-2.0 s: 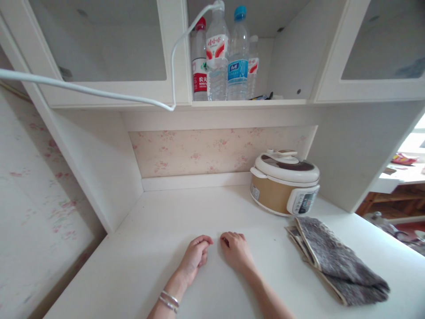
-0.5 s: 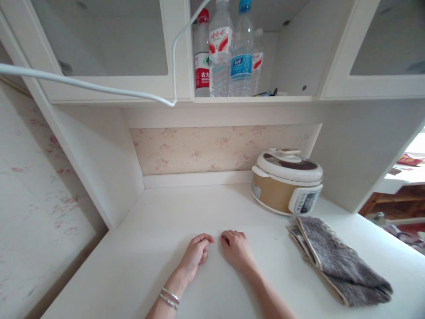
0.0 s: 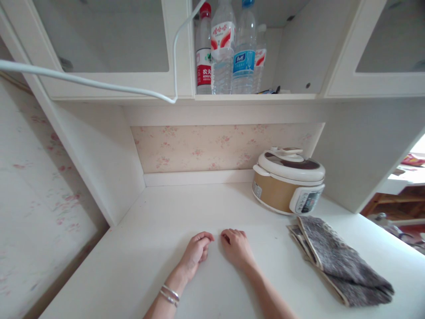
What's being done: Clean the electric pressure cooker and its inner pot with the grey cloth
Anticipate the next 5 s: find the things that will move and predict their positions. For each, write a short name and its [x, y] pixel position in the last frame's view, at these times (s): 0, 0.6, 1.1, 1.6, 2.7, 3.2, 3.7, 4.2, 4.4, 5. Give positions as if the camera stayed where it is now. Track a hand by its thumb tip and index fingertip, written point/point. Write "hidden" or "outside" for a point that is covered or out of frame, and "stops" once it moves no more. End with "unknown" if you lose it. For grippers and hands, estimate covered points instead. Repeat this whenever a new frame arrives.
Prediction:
right hand: [224, 235]/[222, 239] [224, 235]/[222, 239] [224, 235]/[222, 239] [224, 235]/[222, 239] [224, 236]/[220, 238] [231, 222]/[227, 225] [229, 227]/[225, 230] [227, 229]/[224, 233] [228, 230]/[223, 233] [226, 233]/[222, 236]

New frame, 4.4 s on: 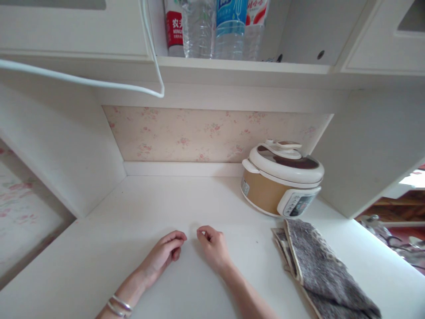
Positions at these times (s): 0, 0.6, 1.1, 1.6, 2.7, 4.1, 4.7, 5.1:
gold and white electric pressure cooker: [282, 179] [282, 179] [282, 179] [282, 179] [279, 178] [144, 180] [146, 182] [142, 178]
left hand: [183, 242]/[187, 241] [181, 250]/[182, 250] [182, 246]/[184, 245] [180, 232]/[181, 230] [257, 164]/[256, 172] [95, 181]/[94, 181] [184, 209]/[196, 199] [170, 207]/[184, 193]
right hand: [200, 233]/[196, 235] [198, 236]/[194, 238] [198, 236]/[194, 239] [204, 229]/[200, 233] [255, 264]/[251, 266] unknown

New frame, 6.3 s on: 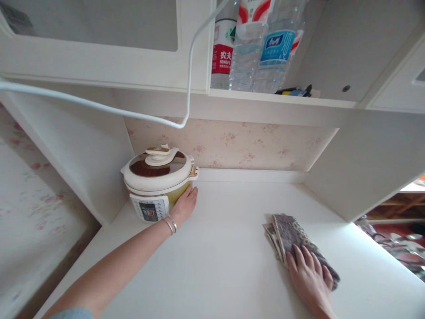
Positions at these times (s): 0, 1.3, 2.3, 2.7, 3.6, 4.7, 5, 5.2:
gold and white electric pressure cooker: [160, 183] [154, 190] stops
folded grey cloth: [298, 247] [162, 300] [99, 282] stops
left hand: [193, 203]/[198, 196] [176, 265]/[181, 254] [170, 257]/[173, 247] [224, 248]/[223, 259] [215, 248]/[205, 261] stops
right hand: [291, 262]/[291, 250] [173, 307]/[169, 307] [232, 282]/[224, 282] [223, 252]/[221, 256] [226, 251]/[226, 262] stops

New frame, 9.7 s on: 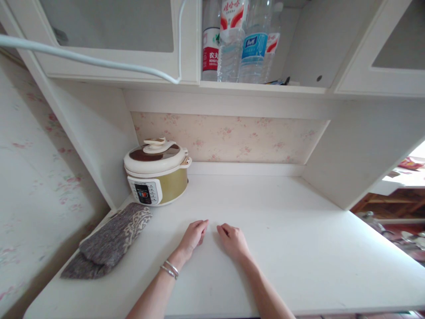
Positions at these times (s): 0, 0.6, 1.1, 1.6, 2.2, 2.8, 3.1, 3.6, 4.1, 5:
gold and white electric pressure cooker: [157, 173] [157, 173] [157, 173] [157, 173] [157, 173] [157, 173] [156, 172] [179, 177] [213, 181] [220, 174]
left hand: [209, 221]/[203, 232] [208, 220]/[204, 231] [209, 220]/[204, 231] [209, 220]/[204, 231] [207, 220]/[203, 231] [205, 217]/[201, 229] [202, 214]/[199, 226] [200, 212]/[198, 224] [185, 202]/[186, 204] [200, 177]/[194, 174]
right hand: [220, 227]/[220, 237] [220, 226]/[219, 237] [219, 227]/[220, 238] [219, 227]/[220, 238] [226, 225]/[221, 222] [186, 159]/[192, 160] [181, 158]/[186, 157] [208, 164]/[212, 159] [243, 164]/[245, 163] [247, 156]/[249, 158]

